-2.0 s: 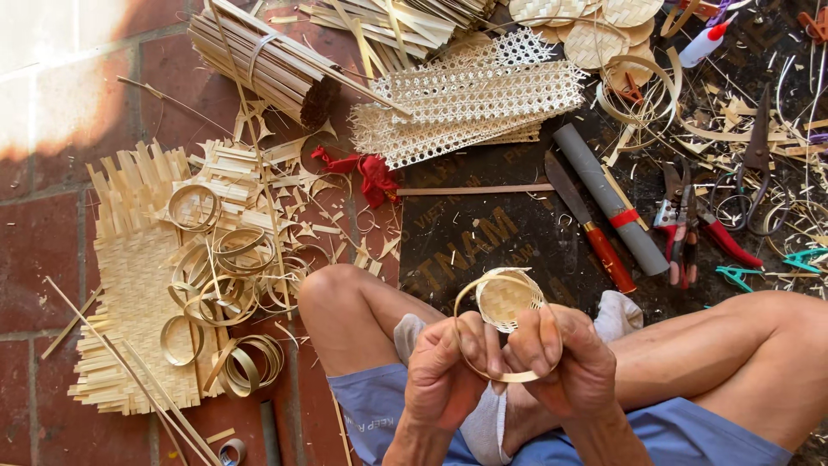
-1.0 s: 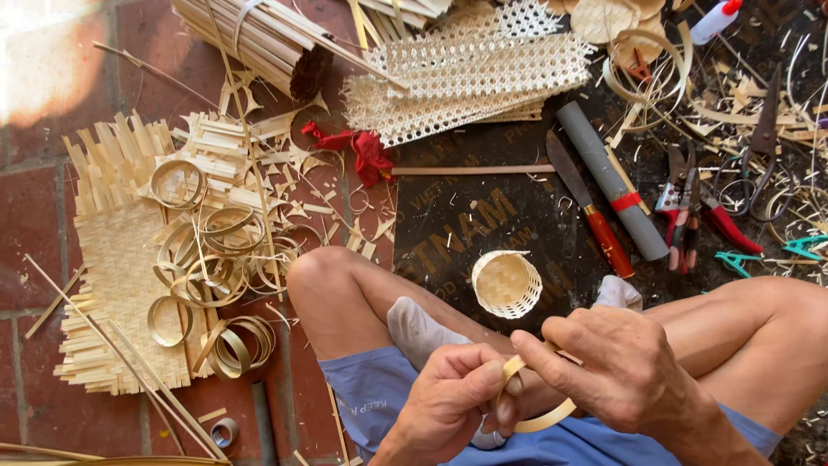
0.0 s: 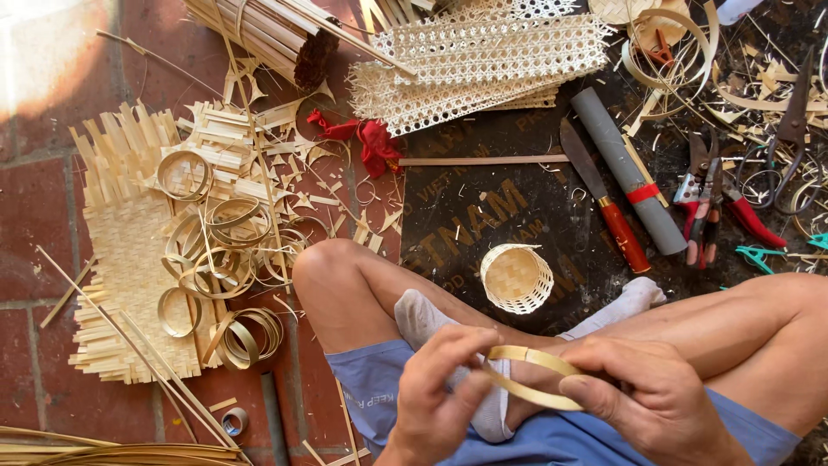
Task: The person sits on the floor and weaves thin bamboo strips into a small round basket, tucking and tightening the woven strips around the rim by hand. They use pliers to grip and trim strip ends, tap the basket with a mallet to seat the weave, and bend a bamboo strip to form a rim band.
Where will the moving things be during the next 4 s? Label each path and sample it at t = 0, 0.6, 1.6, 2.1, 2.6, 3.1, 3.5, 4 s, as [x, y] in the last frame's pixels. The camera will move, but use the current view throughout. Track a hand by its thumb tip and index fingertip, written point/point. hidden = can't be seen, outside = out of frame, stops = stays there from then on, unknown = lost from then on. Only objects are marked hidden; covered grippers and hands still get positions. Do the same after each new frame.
bamboo rim ring: [533, 378] [551, 300] [543, 321] [515, 312] [535, 289] [517, 308] [513, 313] [514, 268]
left hand: [492, 368]/[488, 341] [468, 292]/[498, 293] [464, 310]/[491, 315] [476, 286]/[493, 278] [497, 292]/[500, 270] [487, 299]/[489, 279] [491, 300]/[485, 267] [495, 263]/[494, 247]
right hand: [577, 395]/[564, 371] [625, 300]/[593, 308] [617, 307]/[589, 344] [576, 293]/[548, 289] [579, 299]/[563, 281] [554, 310]/[547, 292] [532, 312]/[542, 285] [537, 264]/[540, 248]

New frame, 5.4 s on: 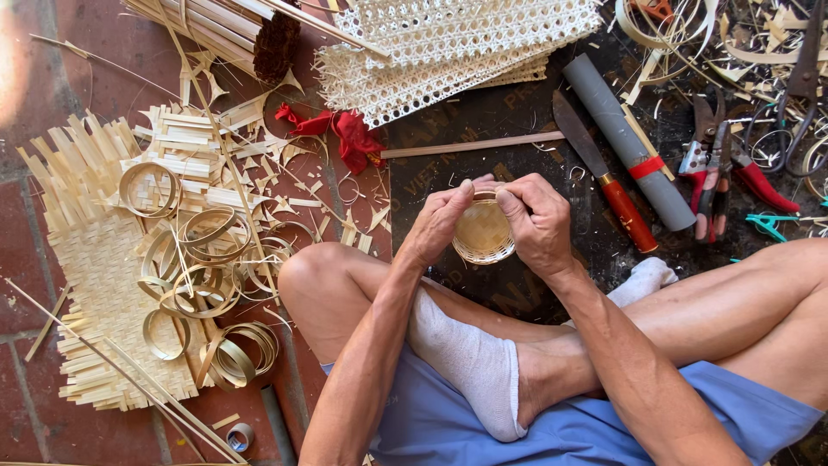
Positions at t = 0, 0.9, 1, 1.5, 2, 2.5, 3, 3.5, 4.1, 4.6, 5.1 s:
small round woven basket: [484, 227] [485, 221] [485, 221] [490, 215] [489, 215] [503, 239] stops
bamboo rim ring: [484, 225] [484, 219] [484, 219] [489, 212] [489, 212] [503, 238] stops
curved bamboo strip: outside outside outside outside outside outside outside outside outside outside [537, 320]
left hand: [470, 185]/[499, 190] [457, 225]/[453, 219] [456, 225]/[452, 217] [467, 187]/[480, 169] [485, 185]/[481, 175] [466, 243]/[454, 222] [465, 247]/[464, 234] [415, 234]/[423, 226] [396, 225]/[405, 214] [446, 223]/[450, 207] [512, 327]/[524, 298]
right hand: [499, 194]/[500, 193] [517, 220]/[522, 213] [518, 221]/[522, 213] [500, 184]/[494, 163] [486, 178]/[499, 181] [528, 226]/[534, 216] [529, 232]/[527, 235] [647, 118]/[645, 118] outside outside [539, 308]/[531, 313]

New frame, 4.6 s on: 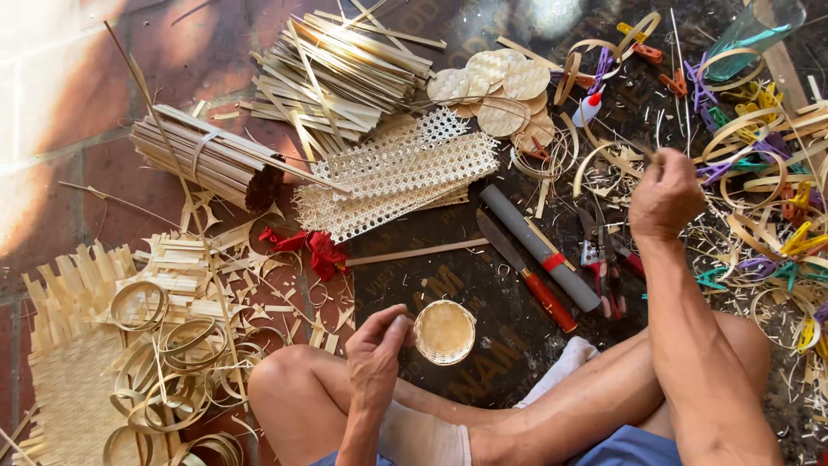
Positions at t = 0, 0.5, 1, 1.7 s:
curved bamboo strip: [595, 155] [480, 399] [417, 387] [391, 384]
left hand: [402, 320]/[405, 306] [456, 405]/[462, 377] [382, 433]/[392, 431] [379, 446]/[383, 435]
right hand: [663, 135]/[659, 139] [486, 390]/[481, 397] [556, 294]/[549, 292] [588, 287]/[611, 281]

